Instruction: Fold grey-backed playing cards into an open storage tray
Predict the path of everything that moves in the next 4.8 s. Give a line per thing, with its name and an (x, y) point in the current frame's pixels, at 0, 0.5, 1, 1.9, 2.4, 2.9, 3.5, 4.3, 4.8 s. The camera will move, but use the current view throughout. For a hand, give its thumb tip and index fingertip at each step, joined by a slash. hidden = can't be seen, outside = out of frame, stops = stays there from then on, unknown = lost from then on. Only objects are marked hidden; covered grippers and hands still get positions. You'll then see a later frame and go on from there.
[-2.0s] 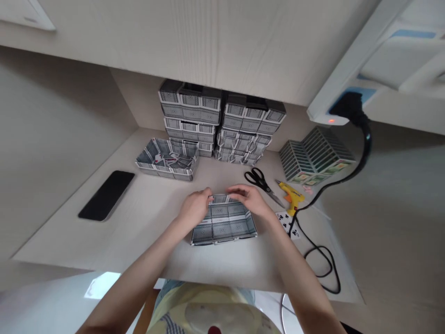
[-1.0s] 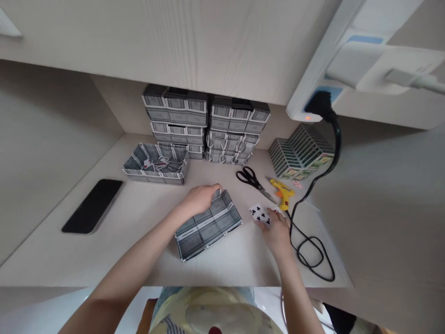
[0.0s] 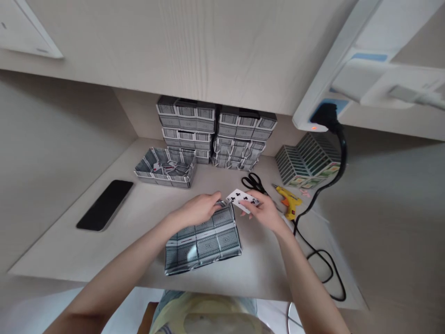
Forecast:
grey tray of folded playing cards: (203, 240) (203, 242) (204, 240) (208, 235) (212, 233) (213, 235) (211, 236) (212, 234) (221, 221)
clubs playing card: (241, 199) (241, 201) (235, 204) (224, 203) (223, 199) (222, 199) (221, 201) (220, 194) (219, 189)
left hand: (221, 207)/(219, 206) (222, 210)/(223, 208) (222, 209)/(221, 212) (219, 206)/(218, 205) (217, 203)/(216, 202) (217, 205)/(218, 203) (218, 205)/(217, 203) (196, 207)/(200, 205) (200, 212)/(202, 205)
right hand: (242, 201)/(241, 199) (245, 202)/(242, 208) (242, 204)/(242, 210) (234, 200)/(233, 205) (231, 195)/(232, 192) (226, 200)/(222, 206) (225, 200)/(223, 205) (226, 207)/(222, 206) (237, 192)/(232, 192)

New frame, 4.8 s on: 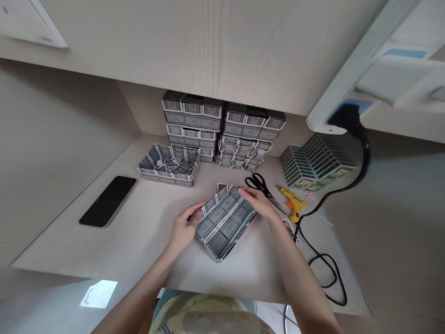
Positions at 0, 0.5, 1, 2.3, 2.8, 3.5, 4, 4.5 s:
grey tray of folded playing cards: (224, 222) (216, 231) (217, 233) (218, 239) (220, 243) (221, 247) (221, 249) (219, 255)
left hand: (203, 211)/(205, 204) (223, 194)/(224, 193) (221, 190)/(222, 192) (217, 196)/(219, 198) (219, 199)/(222, 200) (219, 202)/(223, 203) (221, 203)/(223, 203) (221, 206)/(222, 210)
right hand: (240, 192)/(235, 192) (230, 199)/(230, 203) (230, 195)/(230, 199) (230, 195)/(225, 195) (230, 198)/(225, 199) (229, 206)/(226, 201) (228, 208)/(226, 203) (230, 209)/(226, 209)

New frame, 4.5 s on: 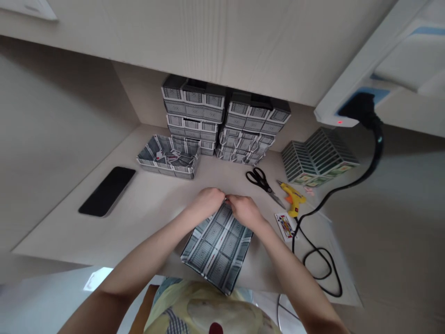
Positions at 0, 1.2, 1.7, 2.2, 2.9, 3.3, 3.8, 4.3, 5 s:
grey tray of folded playing cards: (218, 247) (215, 250) (214, 247) (228, 216) (226, 204) (226, 207) (229, 204) (229, 199) (222, 215)
left hand: (220, 199)/(221, 204) (217, 201)/(219, 203) (216, 203)/(219, 205) (217, 188)/(221, 178) (226, 214)/(219, 180) (226, 216)/(219, 190) (214, 197)/(221, 189) (220, 197)/(224, 182) (215, 184)/(219, 179)
right hand: (230, 203)/(226, 203) (228, 202)/(225, 202) (225, 201)/(223, 201) (241, 197)/(240, 179) (227, 217)/(228, 186) (225, 219)/(226, 193) (229, 223)/(236, 192) (228, 216)/(243, 180) (245, 185)/(237, 180)

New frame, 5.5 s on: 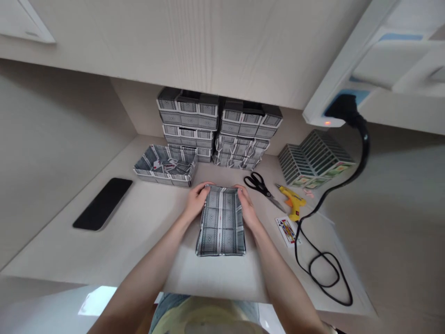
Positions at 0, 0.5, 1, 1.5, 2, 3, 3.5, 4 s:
grey tray of folded playing cards: (221, 221) (228, 214) (230, 200) (226, 202) (227, 215) (221, 230) stops
left hand: (209, 188)/(214, 187) (205, 184)/(210, 183) (201, 184)/(204, 178) (202, 182)/(208, 182) (214, 190)/(216, 178) (216, 191)/(220, 194) (214, 187)/(219, 193) (213, 187)/(219, 188)
right hand: (240, 191)/(233, 188) (257, 188)/(240, 182) (252, 194)/(252, 185) (269, 187)/(255, 181) (249, 191)/(246, 188) (234, 200)/(232, 198) (238, 194)/(230, 196) (238, 197)/(234, 190)

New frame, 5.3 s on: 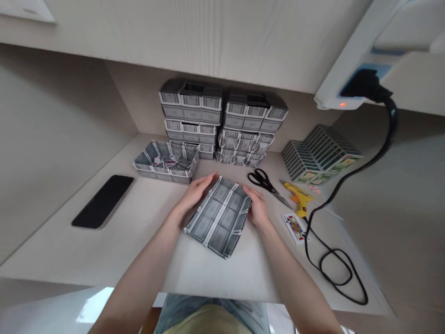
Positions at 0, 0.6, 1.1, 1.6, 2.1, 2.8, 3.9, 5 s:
grey tray of folded playing cards: (218, 216) (218, 211) (221, 213) (221, 214) (228, 202) (226, 232) (225, 209) (226, 218)
left hand: (211, 177)/(219, 176) (206, 178)/(210, 178) (211, 183)/(216, 183) (206, 176)/(213, 177) (200, 171)/(211, 173) (211, 175)/(220, 182) (193, 169)/(208, 175) (196, 168)/(212, 179)
right hand: (245, 189)/(241, 185) (261, 186)/(252, 183) (245, 190)/(236, 190) (243, 193)/(238, 190) (256, 189)/(251, 189) (232, 203)/(230, 186) (255, 186)/(249, 178) (244, 193)/(239, 192)

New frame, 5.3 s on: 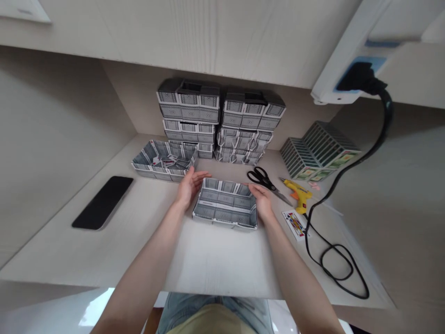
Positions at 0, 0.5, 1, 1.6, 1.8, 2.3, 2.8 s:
left hand: (193, 168)/(208, 173) (207, 174)/(215, 172) (196, 168)/(209, 167) (213, 182)/(212, 170) (218, 189)/(212, 168) (202, 181)/(206, 172) (193, 181)/(194, 178)
right hand: (249, 186)/(244, 186) (247, 188)/(239, 186) (260, 184)/(251, 186) (247, 187)/(239, 179) (246, 187)/(241, 179) stops

